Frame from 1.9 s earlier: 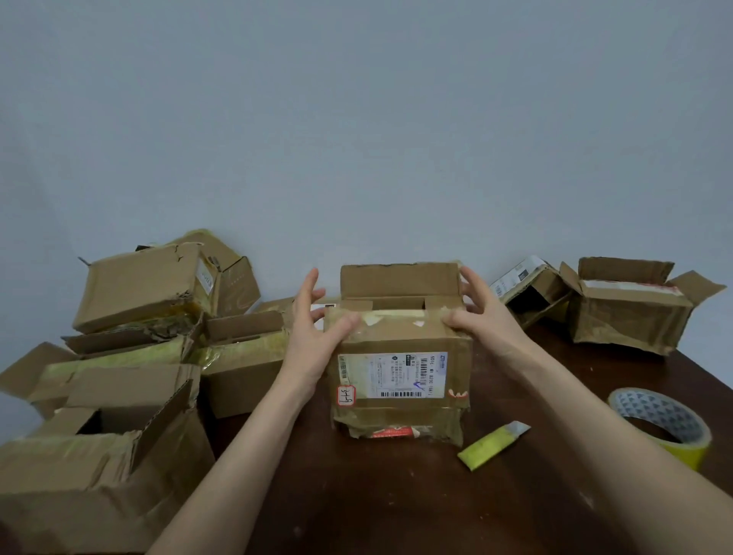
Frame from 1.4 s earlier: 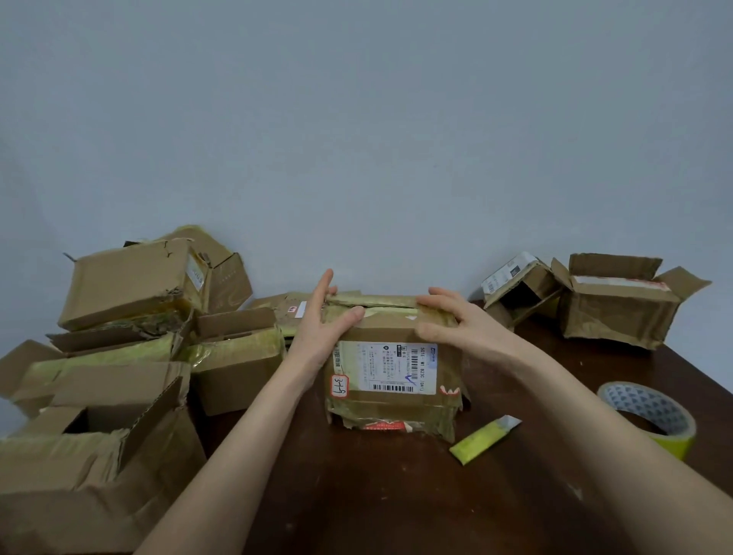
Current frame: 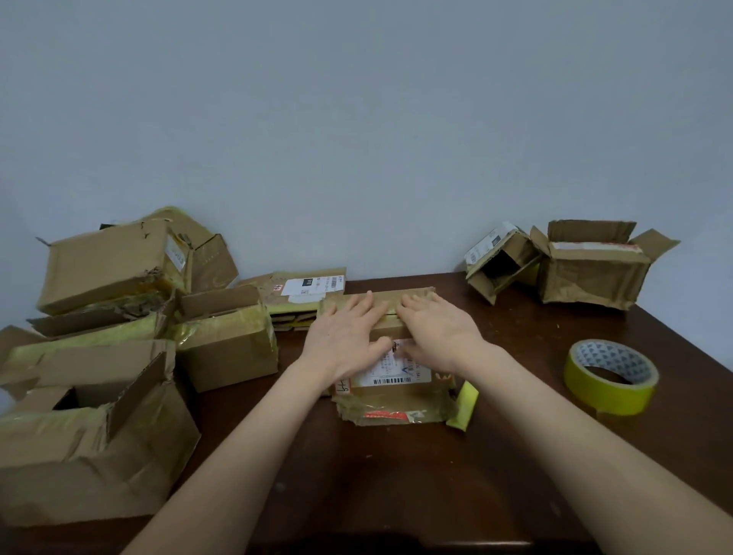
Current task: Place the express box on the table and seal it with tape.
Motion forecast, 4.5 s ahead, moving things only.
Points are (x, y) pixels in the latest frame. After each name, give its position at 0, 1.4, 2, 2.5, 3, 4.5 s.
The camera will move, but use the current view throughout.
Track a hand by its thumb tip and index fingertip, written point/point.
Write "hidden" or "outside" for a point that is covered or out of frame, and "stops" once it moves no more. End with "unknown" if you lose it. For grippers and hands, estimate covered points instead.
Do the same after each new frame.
cardboard box with white label and red tape: (389, 362) (407, 365) (399, 359) (399, 359) (399, 359) (411, 357)
yellow tape roll: (610, 377) (535, 370) (405, 285) (383, 282) (404, 280) (427, 274)
left hand: (388, 332)/(387, 294) (406, 342)/(407, 300) (352, 264)/(365, 279) (330, 275)/(335, 292) (312, 283)/(318, 298) (400, 346)/(374, 283)
right hand: (391, 343)/(394, 301) (555, 377)/(530, 363) (392, 241)/(383, 254) (376, 273)/(386, 253) (377, 264)/(396, 248) (408, 253)/(408, 236)

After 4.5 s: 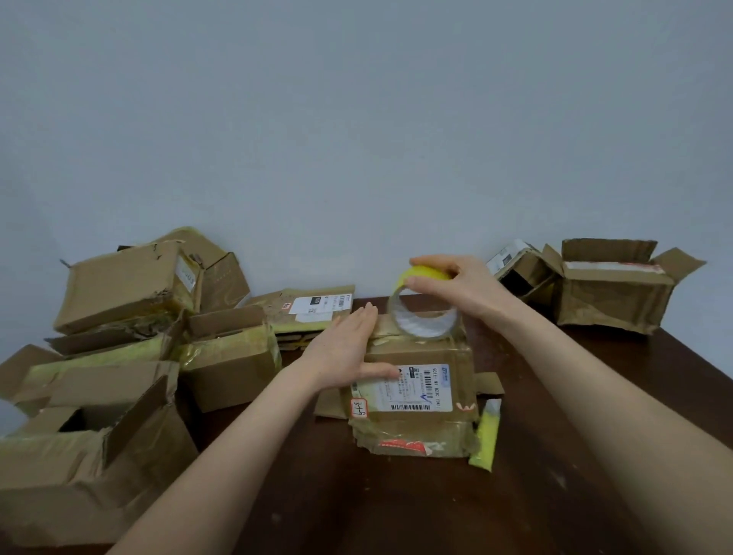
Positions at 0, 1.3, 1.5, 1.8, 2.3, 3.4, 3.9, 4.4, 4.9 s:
cardboard box with white label and red tape: (412, 383) (394, 383) (393, 383) (379, 375) (369, 376) (371, 365) (371, 365) (360, 362) (361, 365)
yellow tape roll: (424, 302) (482, 318) (492, 343) (487, 351) (477, 346) (487, 361) (494, 362) (495, 372) (502, 380)
yellow utility knife: (486, 435) (486, 435) (486, 435) (486, 435) (486, 435) (490, 420) (422, 386) (420, 316) (440, 339)
left hand: (402, 371)/(377, 305) (391, 366)/(389, 318) (397, 369)/(389, 319) (476, 366)/(447, 310) (442, 359)/(435, 305) (510, 433)/(478, 411) (433, 392)/(415, 391) (423, 321)/(414, 333) (443, 340)/(431, 348)
right hand: (409, 277)/(410, 258) (449, 295)/(449, 283) (458, 322)/(459, 314) (452, 333)/(454, 320) (464, 331)/(463, 308) (451, 334)/(463, 315) (472, 329)/(468, 323) (464, 351)/(465, 332) (479, 339)/(473, 345)

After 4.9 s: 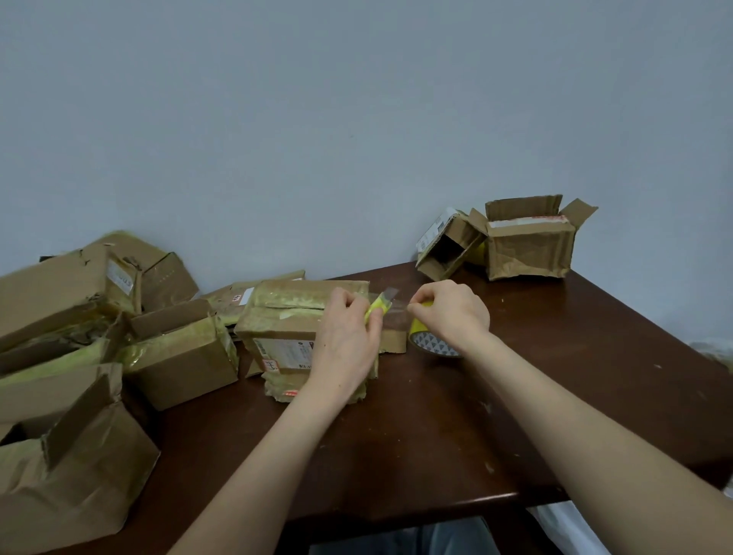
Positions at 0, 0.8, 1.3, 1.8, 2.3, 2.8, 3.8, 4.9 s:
cardboard box with white label and red tape: (304, 336) (312, 332) (303, 334) (313, 328) (313, 328) (313, 328) (307, 334) (367, 238)
yellow tape roll: (435, 332) (440, 331) (482, 338) (470, 315) (472, 312) (484, 304) (529, 326) (529, 326)
yellow utility knife: (379, 304) (382, 313) (360, 308) (422, 356) (404, 368) stops
left hand: (375, 302)/(368, 312) (379, 313)/(369, 314) (361, 309)/(349, 307) (426, 343)/(419, 326) (464, 281)/(465, 282) (471, 273)/(451, 294) (300, 288)/(283, 303) (349, 270)/(348, 251)
right hand: (412, 298)/(408, 305) (424, 290)/(417, 296) (459, 303)/(456, 305) (463, 277)/(459, 281) (468, 275)/(468, 277) (484, 297)/(481, 283) (331, 288)/(342, 300) (395, 264)/(398, 252)

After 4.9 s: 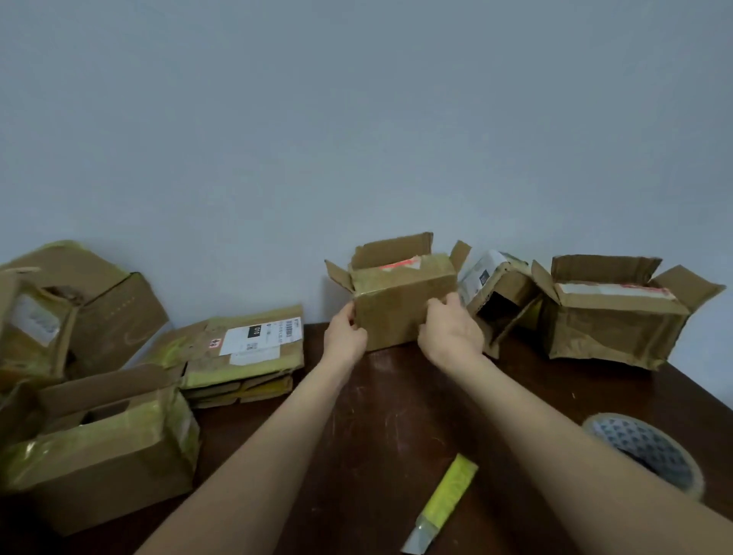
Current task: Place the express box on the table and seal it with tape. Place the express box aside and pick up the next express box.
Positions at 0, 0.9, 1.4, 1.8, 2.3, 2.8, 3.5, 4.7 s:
cardboard box with 010 label: (235, 346) (182, 293) (275, 310) (288, 446) (290, 469) (292, 475) (336, 516) (332, 545)
yellow tape roll: (644, 455) (644, 455) (644, 455) (644, 455) (644, 455) (644, 455) (644, 455) (361, 386)
left hand: (364, 325)/(365, 298) (224, 338)/(227, 312) (215, 313)/(101, 285) (264, 483)/(231, 408) (252, 434)/(228, 374) (252, 383)/(238, 371) (331, 410)/(332, 366) (296, 426)/(300, 380)
right hand: (428, 326)/(431, 307) (267, 296)/(267, 294) (397, 342)/(392, 306) (357, 477)/(370, 391) (364, 393)/(371, 399) (324, 427)/(346, 334) (372, 392)/(367, 374) (339, 346)/(363, 380)

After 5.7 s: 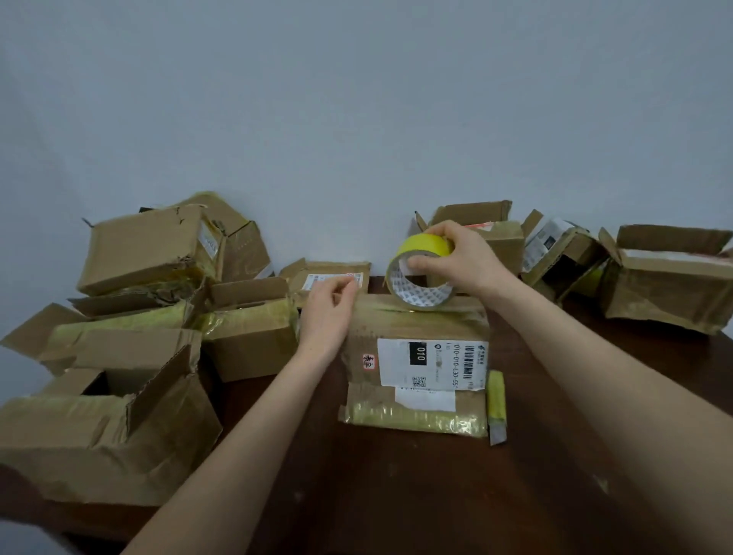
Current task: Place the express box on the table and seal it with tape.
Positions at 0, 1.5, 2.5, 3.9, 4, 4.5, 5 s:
cardboard box with 010 label: (417, 360) (417, 360) (415, 384) (410, 363) (409, 361) (405, 348) (409, 347)
yellow tape roll: (420, 272) (417, 307) (419, 307) (528, 319) (535, 333) (518, 325) (522, 329)
yellow utility knife: (496, 406) (496, 406) (496, 406) (496, 406) (496, 406) (496, 406) (511, 407)
left hand: (350, 277)/(356, 277) (329, 302)/(335, 311) (421, 348)/(400, 309) (452, 361)/(438, 310) (444, 357)/(440, 310) (471, 356)/(472, 348) (479, 399)/(491, 392)
right hand: (403, 260)/(420, 236) (386, 292)/(394, 282) (418, 309)/(425, 285) (507, 300)/(507, 280) (520, 314)/(520, 293) (505, 301)/(514, 284) (504, 314)/(516, 287)

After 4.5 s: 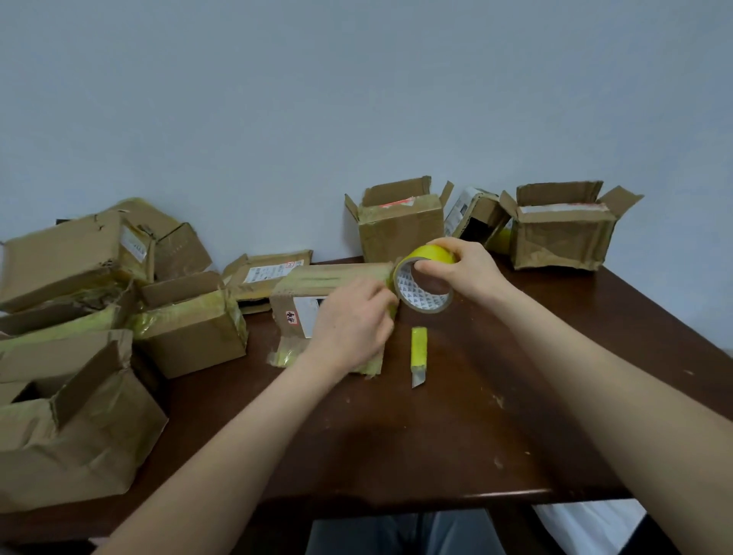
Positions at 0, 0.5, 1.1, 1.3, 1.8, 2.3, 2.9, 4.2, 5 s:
cardboard box with 010 label: (326, 315) (333, 315) (333, 315) (333, 315) (333, 315) (339, 312) (342, 314) (345, 308) (350, 303)
yellow tape roll: (424, 280) (425, 282) (417, 304) (418, 307) (419, 305) (436, 307) (456, 311) (461, 323) (513, 286)
yellow utility knife: (418, 355) (427, 352) (369, 422) (349, 412) (343, 378) (384, 270) (376, 273) (412, 297) (449, 351)
left hand: (385, 313)/(387, 307) (400, 350)/(413, 344) (373, 389)/(367, 398) (339, 396)/(346, 387) (335, 389)/(339, 373) (382, 274)/(376, 281) (372, 276)/(369, 285) (406, 294)/(402, 289) (513, 246)/(504, 248)
right hand: (413, 262)/(424, 247) (412, 273)/(425, 249) (411, 261)/(417, 281) (407, 268)/(419, 288) (405, 267)/(420, 291) (417, 283)/(425, 290) (429, 284)/(433, 282) (438, 282)/(436, 292) (508, 258)/(502, 257)

